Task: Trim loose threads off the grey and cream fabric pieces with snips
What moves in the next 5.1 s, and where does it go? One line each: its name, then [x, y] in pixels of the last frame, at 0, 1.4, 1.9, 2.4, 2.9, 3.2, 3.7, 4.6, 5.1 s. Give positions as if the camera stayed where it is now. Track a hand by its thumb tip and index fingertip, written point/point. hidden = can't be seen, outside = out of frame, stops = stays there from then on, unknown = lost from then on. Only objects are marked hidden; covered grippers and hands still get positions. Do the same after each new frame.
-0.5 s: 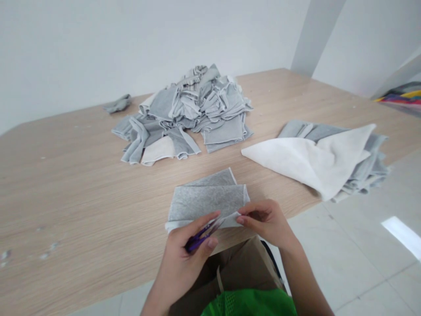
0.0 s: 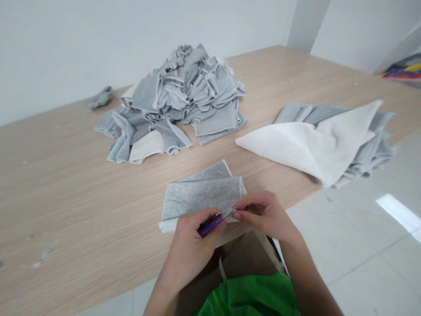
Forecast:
purple thread snips: [214, 222] [211, 226] [199, 238] [195, 223] [210, 209] [211, 208] [212, 208] [183, 203] [209, 235]
folded grey fabric piece with white edging: [203, 197] [201, 198] [202, 200] [209, 193] [214, 185] [215, 183] [215, 183] [210, 193] [200, 203]
left hand: [227, 220]/[229, 221] [225, 216]/[225, 226] [213, 226]/[217, 218] [209, 227]/[218, 205] [218, 215]/[224, 198] [218, 213]/[224, 197] [217, 211]/[223, 200] [194, 204]/[201, 198] [213, 238]/[214, 218]
right hand: [232, 216]/[229, 213] [225, 221]/[223, 219] [226, 215]/[225, 220] [228, 215]/[227, 222] [228, 212]/[230, 223] [228, 209]/[231, 223] [228, 210]/[228, 221] [227, 208]/[227, 220] [237, 193]/[225, 200]

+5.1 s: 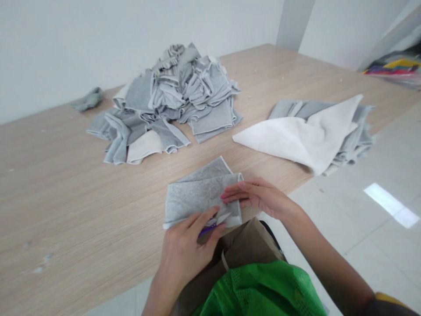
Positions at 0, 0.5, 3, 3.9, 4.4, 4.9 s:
purple thread snips: [212, 225] [205, 222] [206, 222] [207, 216] [196, 192] [214, 200]
folded grey fabric piece with white edging: [203, 196] [202, 193] [201, 200] [198, 190] [199, 179] [202, 179]
left hand: [217, 228]/[217, 210] [207, 222]/[211, 206] [205, 225]/[209, 209] [202, 218]/[210, 205] [197, 192]/[198, 187] [212, 201]/[217, 185]
right hand: [237, 184]/[226, 191] [259, 181]/[249, 178] unknown

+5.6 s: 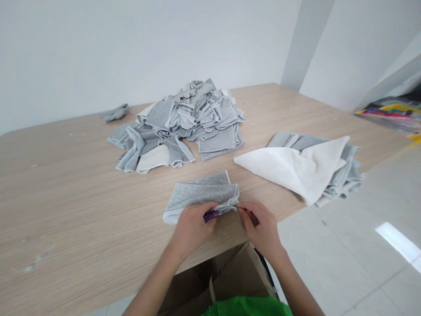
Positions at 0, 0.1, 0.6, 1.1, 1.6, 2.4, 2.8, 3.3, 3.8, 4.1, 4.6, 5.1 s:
purple thread snips: [214, 213] [209, 211] [200, 216] [199, 217] [178, 231] [212, 202] [212, 203] [213, 206] [212, 204] [214, 205] [216, 206] [218, 205]
folded grey fabric piece with white edging: [203, 194] [203, 194] [205, 195] [205, 196] [208, 202] [215, 196] stops
left hand: [212, 215]/[220, 209] [212, 213]/[219, 209] [213, 213]/[217, 213] [214, 214]/[217, 217] [198, 230]/[201, 202] [219, 210]/[225, 199] stops
right hand: [243, 211]/[237, 209] [245, 211]/[240, 209] [235, 215]/[235, 211] [225, 209]/[218, 204] [224, 210]/[222, 206] [225, 209]/[220, 203] [224, 210]/[220, 202] [225, 210]/[220, 200] [226, 210]/[220, 198] [227, 210]/[221, 199] [228, 209]/[222, 200] [231, 207]/[224, 200]

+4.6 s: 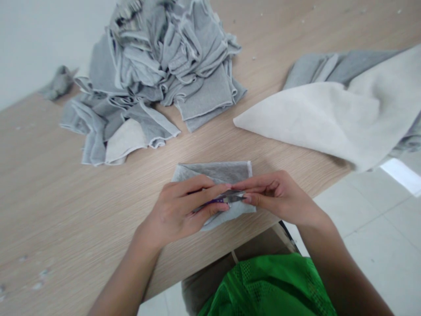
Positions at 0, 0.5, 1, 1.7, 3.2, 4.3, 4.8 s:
purple thread snips: [220, 200] [222, 198] [220, 198] [203, 189] [204, 196] [217, 199] [215, 196]
folded grey fabric piece with white edging: [218, 183] [217, 183] [218, 183] [222, 196] [220, 198] [235, 214] [229, 203]
left hand: [225, 207]/[231, 190] [224, 207]/[232, 192] [225, 204]/[232, 191] [218, 192]/[221, 184] [214, 199]/[215, 186] [218, 198]/[217, 195] [220, 203]/[219, 189]
right hand: [239, 203]/[227, 189] [242, 200]/[231, 189] [242, 198]/[231, 189] [238, 195]/[229, 187] [301, 196]/[301, 195] [66, 225]/[45, 244] [22, 221]/outside

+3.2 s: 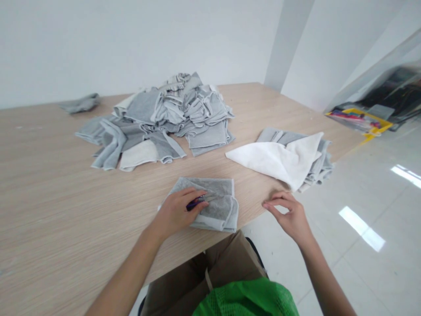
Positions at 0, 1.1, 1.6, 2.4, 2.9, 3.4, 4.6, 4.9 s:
purple thread snips: [199, 201] [206, 209] [207, 203] [191, 195] [184, 192] [187, 197] [195, 220] [192, 230]
folded grey fabric piece with white edging: [210, 204] [219, 220] [217, 208] [208, 203] [208, 202] [209, 202] [206, 198] [203, 200]
left hand: [207, 203]/[208, 195] [208, 206]/[206, 206] [210, 207]/[210, 198] [201, 194]/[200, 186] [193, 192]/[193, 183] [197, 196]/[198, 188] [204, 222]/[207, 207] [201, 228]/[202, 216]
right hand: [265, 206]/[265, 206] [76, 212]/[53, 226] [80, 191]/[56, 201] [262, 210]/[250, 207] [243, 202]/[245, 201] [229, 203]/[228, 198] [223, 231]/[224, 216] [226, 225]/[220, 222]

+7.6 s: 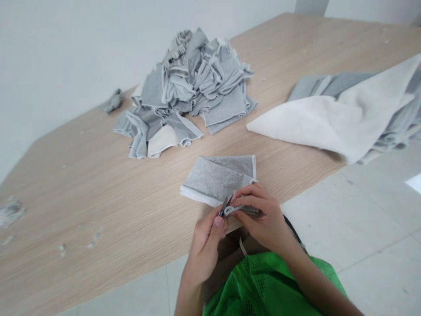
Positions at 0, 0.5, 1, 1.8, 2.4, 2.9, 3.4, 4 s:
purple thread snips: [223, 209] [209, 219] [220, 224] [222, 218] [219, 219] [218, 219] [214, 222] [128, 211]
left hand: [222, 216]/[230, 232] [212, 224]/[221, 200] [219, 230]/[228, 207] [216, 225]/[223, 207] [218, 225]/[226, 207] [218, 225]/[226, 210] [221, 224]/[231, 213] [139, 228]/[150, 206]

